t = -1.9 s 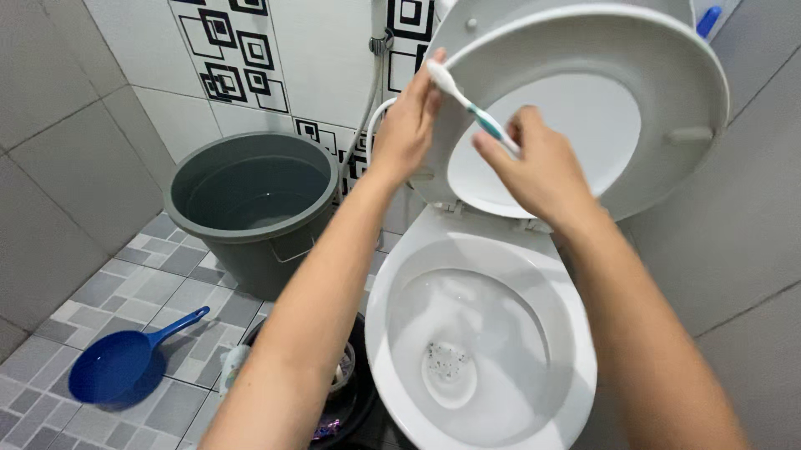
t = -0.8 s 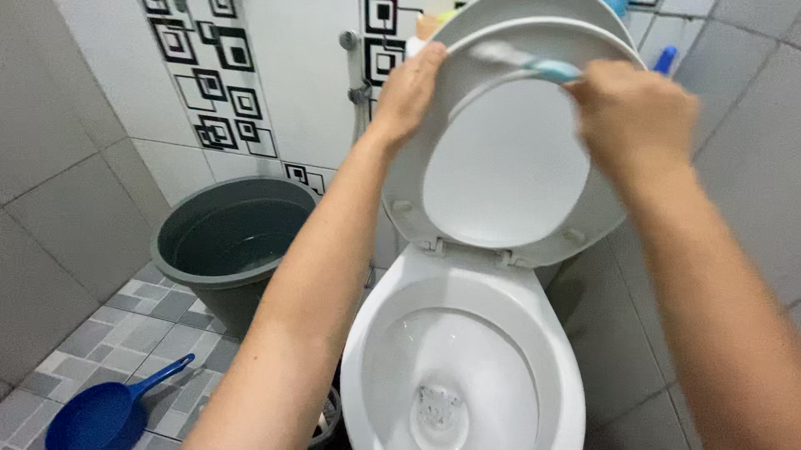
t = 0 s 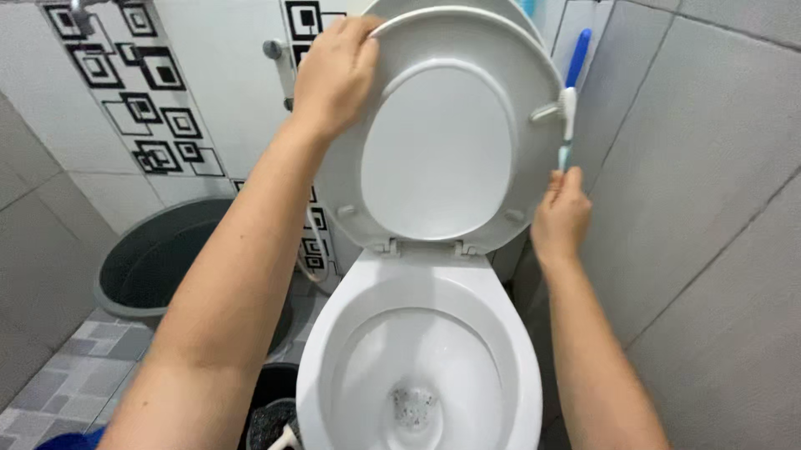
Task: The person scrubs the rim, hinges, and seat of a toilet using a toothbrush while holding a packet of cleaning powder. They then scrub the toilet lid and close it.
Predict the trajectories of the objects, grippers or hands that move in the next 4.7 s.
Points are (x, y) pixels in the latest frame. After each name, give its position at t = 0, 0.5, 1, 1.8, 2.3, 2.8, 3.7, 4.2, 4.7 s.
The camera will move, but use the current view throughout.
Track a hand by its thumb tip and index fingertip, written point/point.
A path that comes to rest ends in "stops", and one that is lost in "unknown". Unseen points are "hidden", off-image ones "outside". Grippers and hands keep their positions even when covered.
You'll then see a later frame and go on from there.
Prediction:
white and teal toothbrush: (564, 153) (546, 114) (582, 145) (553, 141) (529, 150) (656, 257) (547, 359) outside outside
white toilet seat ring: (438, 138) (451, 115) (448, 109) (447, 108) (449, 141) (452, 188) (434, 395) (426, 404) (426, 404)
left hand: (379, 35)/(381, 27) (564, 25)/(543, 7) (565, 18)/(535, 21) (560, 19)/(537, 14) unknown
right hand: (559, 171)/(560, 185) (537, 146)/(538, 159) (567, 161)/(557, 179) (537, 151)/(528, 168) (521, 180)/(518, 193) (629, 269)/(609, 279) (554, 385)/(565, 362) outside outside

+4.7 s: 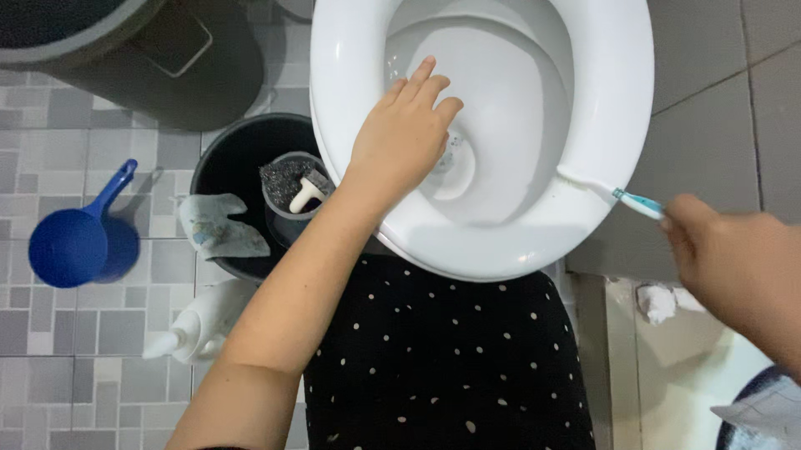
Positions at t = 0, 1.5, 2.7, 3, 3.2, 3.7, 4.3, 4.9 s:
white and teal toothbrush: (638, 204) (464, 206) outside outside outside outside outside outside
left hand: (442, 136)/(453, 106) (279, 51)/(328, 18) (415, 92)/(387, 26) (415, 94)/(394, 43) (414, 94)/(394, 51) (409, 89)/(397, 55) (419, 46)/(403, 18) outside
right hand: (649, 239)/(672, 257) (497, 214)/(511, 207) outside outside outside outside outside outside

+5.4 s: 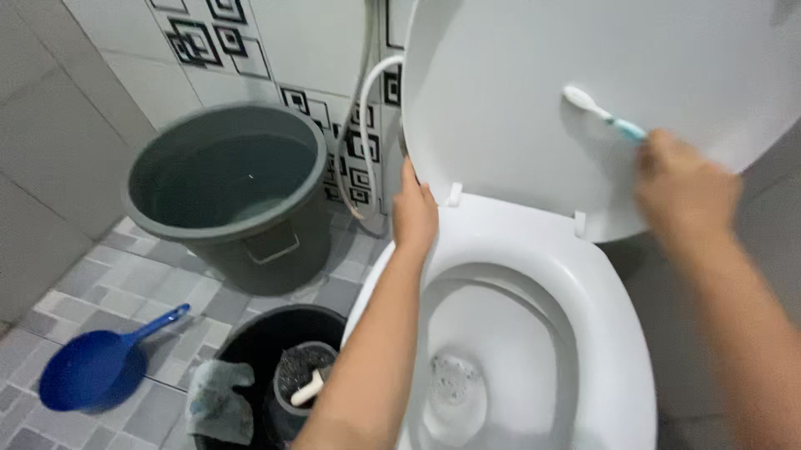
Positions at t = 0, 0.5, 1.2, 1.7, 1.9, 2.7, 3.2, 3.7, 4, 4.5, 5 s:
white and teal toothbrush: (628, 129) (561, 187) (547, 210) (623, 215) (556, 201) (609, 275) (629, 313) (500, 300) (475, 290) (447, 311) (423, 305)
left hand: (424, 186)/(406, 156) (427, 186)/(409, 156) (427, 193)/(395, 166) (446, 271)/(440, 213) (438, 272)/(446, 209) (447, 277)/(443, 210) (392, 289)/(384, 221) (411, 394)/(344, 350) (414, 395)/(349, 354) (413, 397)/(351, 359) (415, 398)/(349, 362)
right hand: (620, 183)/(620, 177) (577, 207)/(582, 205) (571, 222)/(572, 224) (649, 225)/(636, 217) (606, 241)/(579, 217) (612, 305)/(613, 279) (640, 357)/(636, 322) (532, 319)/(522, 312) (499, 300)/(493, 300) (502, 292)/(476, 272) (479, 292)/(452, 282)

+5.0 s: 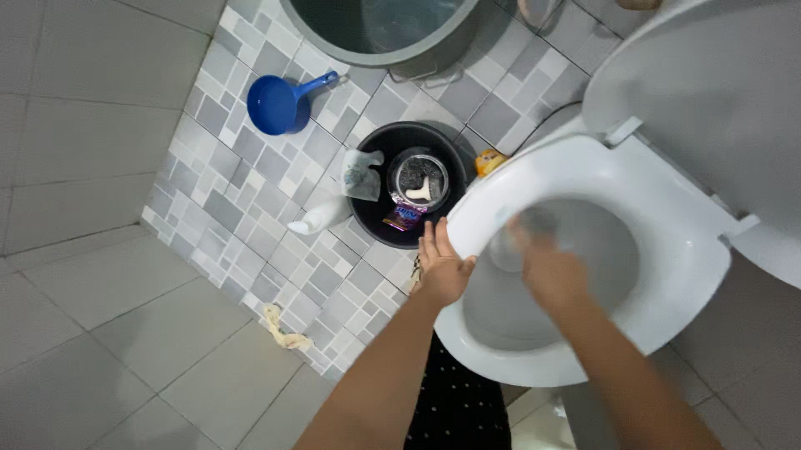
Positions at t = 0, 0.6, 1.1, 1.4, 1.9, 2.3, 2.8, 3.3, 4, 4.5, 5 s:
white and teal toothbrush: (503, 215) (502, 237) (453, 275) (458, 265) (448, 288) (531, 217) (632, 232) (570, 375) (732, 319) (695, 321) (765, 327)
left hand: (476, 259)/(437, 217) (473, 303)/(409, 263) (466, 302)/(403, 281) (467, 298)/(410, 294) (467, 297)/(410, 295) (467, 294)/(454, 245) (497, 278)/(507, 206) (494, 265)/(527, 218) (583, 386)/(631, 359) (624, 343)/(671, 305) (698, 260)/(684, 220)
right hand: (552, 228)/(538, 200) (536, 270)/(512, 246) (498, 283)/(467, 266) (500, 284)/(473, 267) (494, 286)/(461, 275) (552, 247)/(547, 212) (625, 280)/(640, 245) (593, 417)/(591, 380) (713, 351)/(732, 327) (672, 343)/(694, 323) (737, 340)/(772, 332)

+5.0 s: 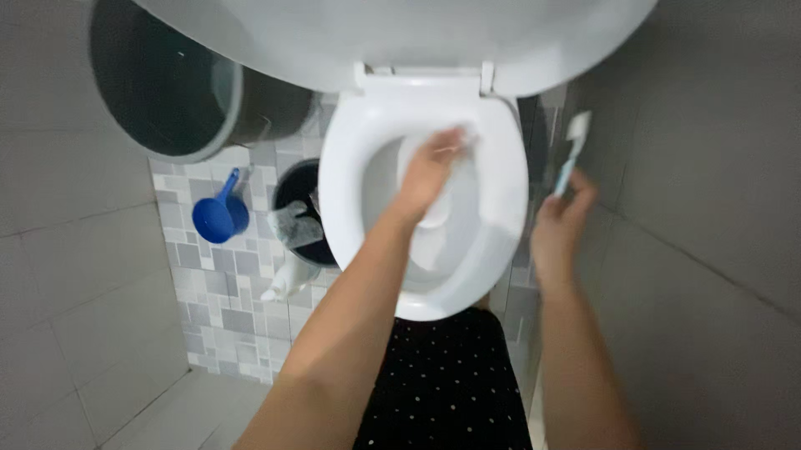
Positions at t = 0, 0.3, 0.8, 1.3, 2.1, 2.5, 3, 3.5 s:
white and teal toothbrush: (568, 165) (650, 68) (636, 158) (563, 223) (547, 153) (472, 161) (480, 152) (500, 151)
white toilet lid: (407, 35) (453, 7) (448, 203) (448, 203) (405, 211) stops
left hand: (453, 146)/(445, 125) (272, 90)/(314, 99) (304, 144)/(340, 152) (379, 218)/(337, 204) (410, 202)/(359, 154) (421, 206)/(361, 154) stops
right hand: (556, 188)/(578, 165) (661, 63)/(658, 49) (611, 179)/(607, 183) (532, 225)/(546, 234) (530, 166)/(540, 159) (484, 184)/(487, 163) (496, 177)/(506, 174) (510, 166)/(522, 167)

